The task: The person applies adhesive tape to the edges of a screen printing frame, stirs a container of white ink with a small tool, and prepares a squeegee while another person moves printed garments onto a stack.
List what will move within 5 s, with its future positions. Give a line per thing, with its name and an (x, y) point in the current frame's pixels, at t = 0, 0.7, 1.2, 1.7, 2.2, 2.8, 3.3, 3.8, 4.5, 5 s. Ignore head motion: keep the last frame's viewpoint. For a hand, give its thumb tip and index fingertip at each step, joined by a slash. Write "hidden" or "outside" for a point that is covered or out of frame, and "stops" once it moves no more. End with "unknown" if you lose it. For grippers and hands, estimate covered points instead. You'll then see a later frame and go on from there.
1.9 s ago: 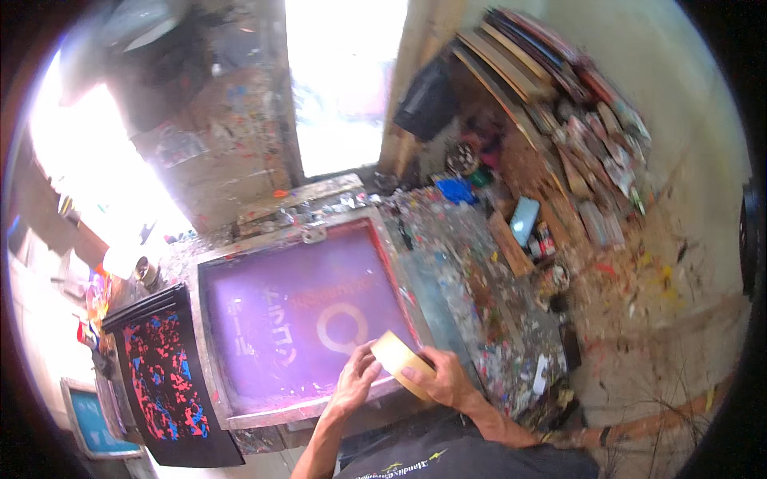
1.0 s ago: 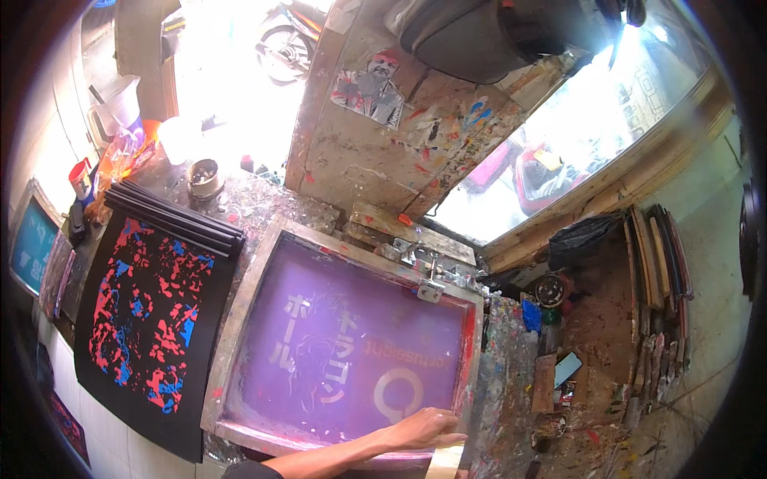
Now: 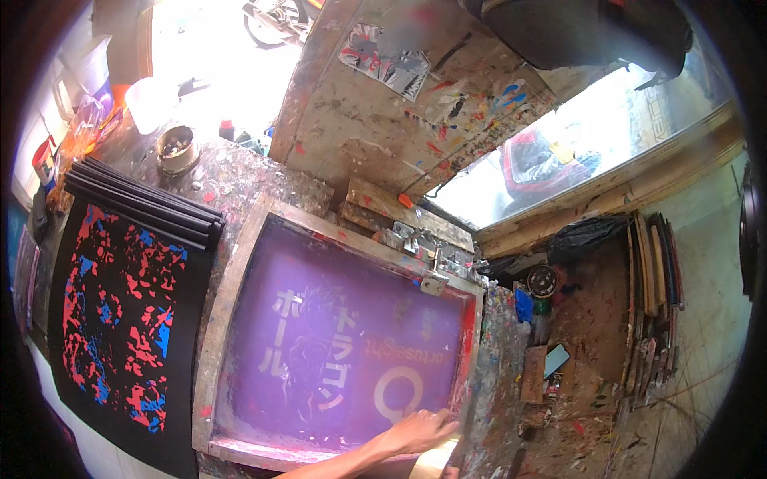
roll of clear packing tape: (434, 462) (431, 460) (425, 454) (406, 461) (403, 462) (418, 465) (434, 475) (431, 475) outside outside
strip of clear tape: hidden hidden hidden hidden hidden hidden hidden hidden (408, 478) outside
left hand: (452, 429)/(445, 422) (449, 421)/(443, 421) (447, 418)/(438, 412) (415, 446)/(411, 439) (419, 465)/(426, 461) (440, 464)/(439, 464) (444, 476)/(449, 476) outside/(448, 465) (385, 443)/(382, 448) unknown
right hand: outside/(440, 472) (406, 478)/(438, 470) (398, 475)/(428, 465) outside/(403, 469) outside/(386, 469) outside outside outside outside outside

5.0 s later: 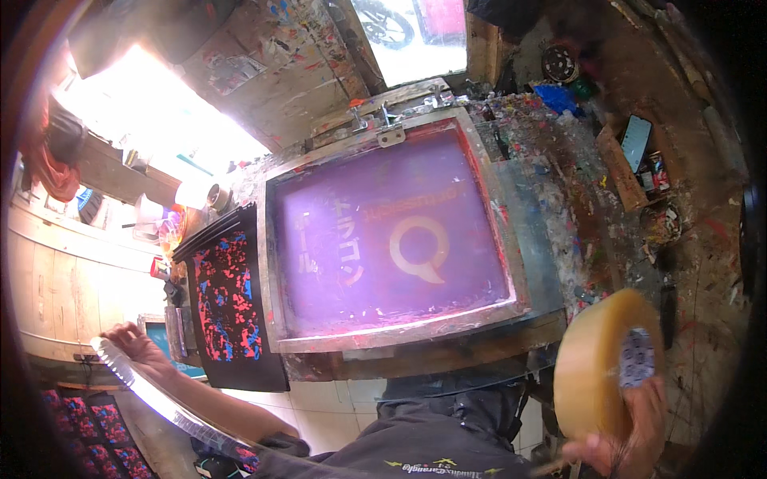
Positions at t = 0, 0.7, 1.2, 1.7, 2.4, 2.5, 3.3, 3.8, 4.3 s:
roll of clear packing tape: (609, 369) (550, 354) (531, 359) (531, 359) (531, 359) (531, 359) (522, 369) stops
strip of clear tape: (216, 433) (301, 450) (380, 334) (482, 221) (483, 219) (482, 219) (495, 206) hidden hidden
left hand: (109, 354)/(104, 337) (141, 298)/(136, 280) (263, 186)/(270, 168) (449, 139)/(444, 134) (485, 302)/(487, 280) (483, 292)/(492, 273) (501, 296)/(507, 235) (505, 353)/(507, 303) (474, 368)/(478, 361)
right hand: (569, 440)/(587, 395) (519, 397)/(527, 375) (510, 425)/(552, 378) (504, 343)/(502, 318) (486, 340)/(480, 316) (489, 343)/(476, 324) (517, 353)/(515, 346) (592, 254)/(596, 255) (518, 391)/(526, 365)

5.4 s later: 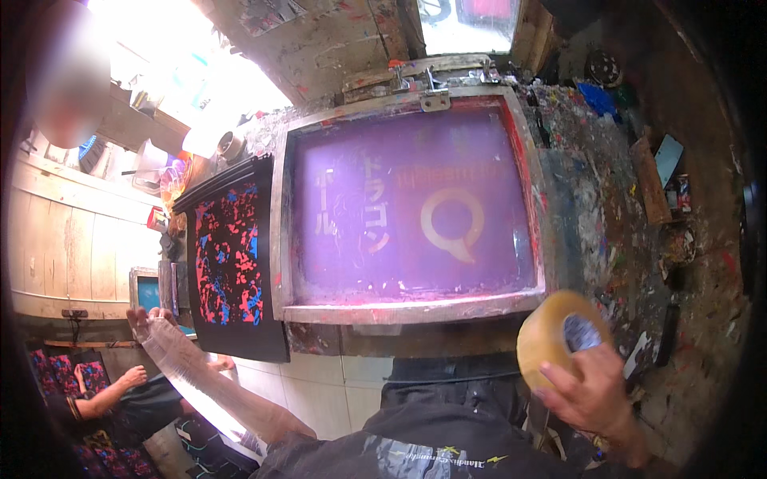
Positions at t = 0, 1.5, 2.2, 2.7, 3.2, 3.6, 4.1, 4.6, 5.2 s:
roll of clear packing tape: (566, 342) (526, 357) stops
smartphone with lit screen: (668, 159) (668, 159) (668, 159) (668, 159) (668, 159) (668, 159) (668, 159) (668, 159) (648, 166)
strip of clear tape: (276, 453) (372, 216) (381, 213) hidden hidden hidden hidden hidden hidden
left hand: (135, 326)/(120, 298) (386, 142)/(363, 111) (404, 159)/(388, 127) (460, 305)/(459, 257) (461, 310)/(453, 266) (462, 306)/(453, 263) (459, 305)/(451, 262) (461, 314)/(457, 277) (476, 380)/(489, 337)
right hand: (538, 397)/(542, 373) (382, 343)/(391, 307) (446, 358)/(431, 329) (669, 218)/(671, 207) (661, 184)/(656, 177) (664, 185)/(665, 168) (661, 185)/(661, 167) (664, 183)/(667, 170) (649, 166)/(656, 169)

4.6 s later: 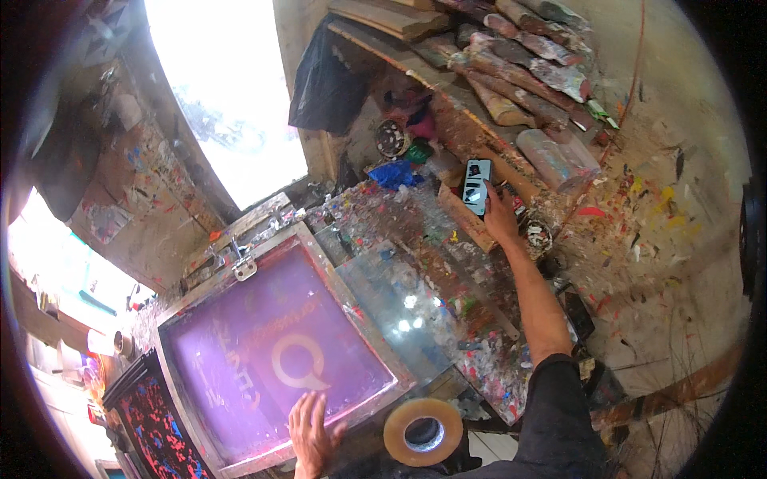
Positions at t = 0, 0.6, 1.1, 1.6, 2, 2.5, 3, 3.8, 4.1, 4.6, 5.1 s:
roll of clear packing tape: (423, 431) (423, 431) (423, 431) (423, 431) (422, 431) (414, 474) (426, 445) (415, 426) stops
strip of clear tape: hidden hidden hidden hidden hidden (311, 461) outside outside (234, 384) stops
left hand: (350, 425)/(327, 401) (402, 463)/(384, 430) (404, 464)/(391, 432) (384, 455)/(378, 443) (373, 453)/(370, 444) (243, 451)/(243, 449) unknown
right hand: (487, 199)/(485, 185) (466, 195)/(477, 190) (490, 185)/(494, 176) (491, 174)/(497, 174) (423, 462)/(423, 443) (425, 478)/(413, 459) outside outside (310, 472)/(301, 435) outside/(284, 448) outside/(304, 475)

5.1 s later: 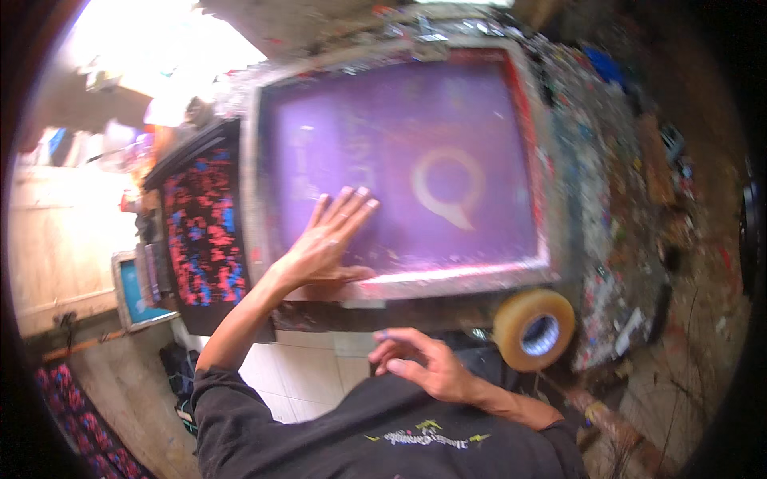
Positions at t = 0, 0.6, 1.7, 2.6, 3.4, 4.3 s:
roll of clear packing tape: (535, 329) (493, 383) (526, 330) (524, 330) (518, 335) (668, 359)
strip of clear tape: hidden (458, 328) (266, 420) (436, 261) hidden hidden
left hand: (374, 271)/(375, 202) (436, 319)/(436, 314) (153, 327)/(153, 311) (354, 272)/(335, 271) (485, 333)/(489, 316) (141, 368)/(143, 366)
right hand: (399, 367)/(387, 333) (511, 389)/(506, 365) (488, 374)/(505, 344) (529, 250)/(538, 242) (506, 373)/(510, 341) (540, 410)/(568, 392)

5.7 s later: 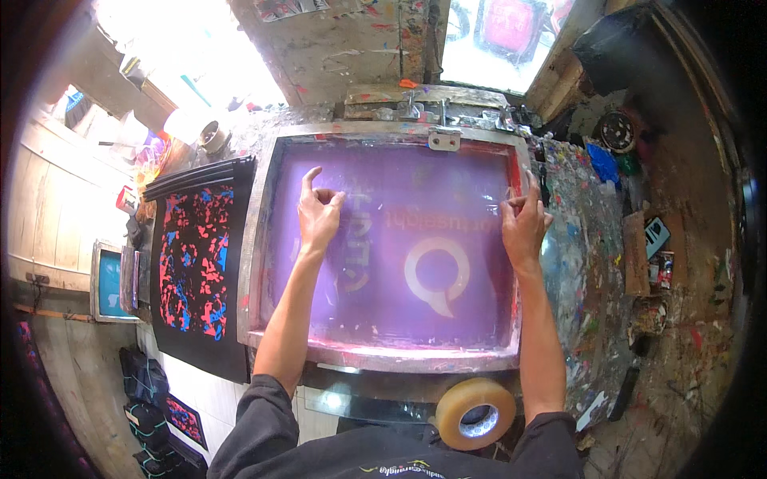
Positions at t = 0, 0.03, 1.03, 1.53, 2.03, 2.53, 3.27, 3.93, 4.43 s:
roll of clear packing tape: (476, 413) (476, 413) (476, 413) (476, 413) (476, 413) (476, 413) (477, 413) (480, 452) (610, 453)
left hand: (341, 195)/(320, 171) (340, 195)/(318, 171) (369, 216)/(372, 195) unknown
right hand: (507, 205)/(531, 171) (505, 205)/(529, 170) (476, 207)/(500, 189) (520, 297)/(525, 280) (508, 409)/(508, 403) unknown

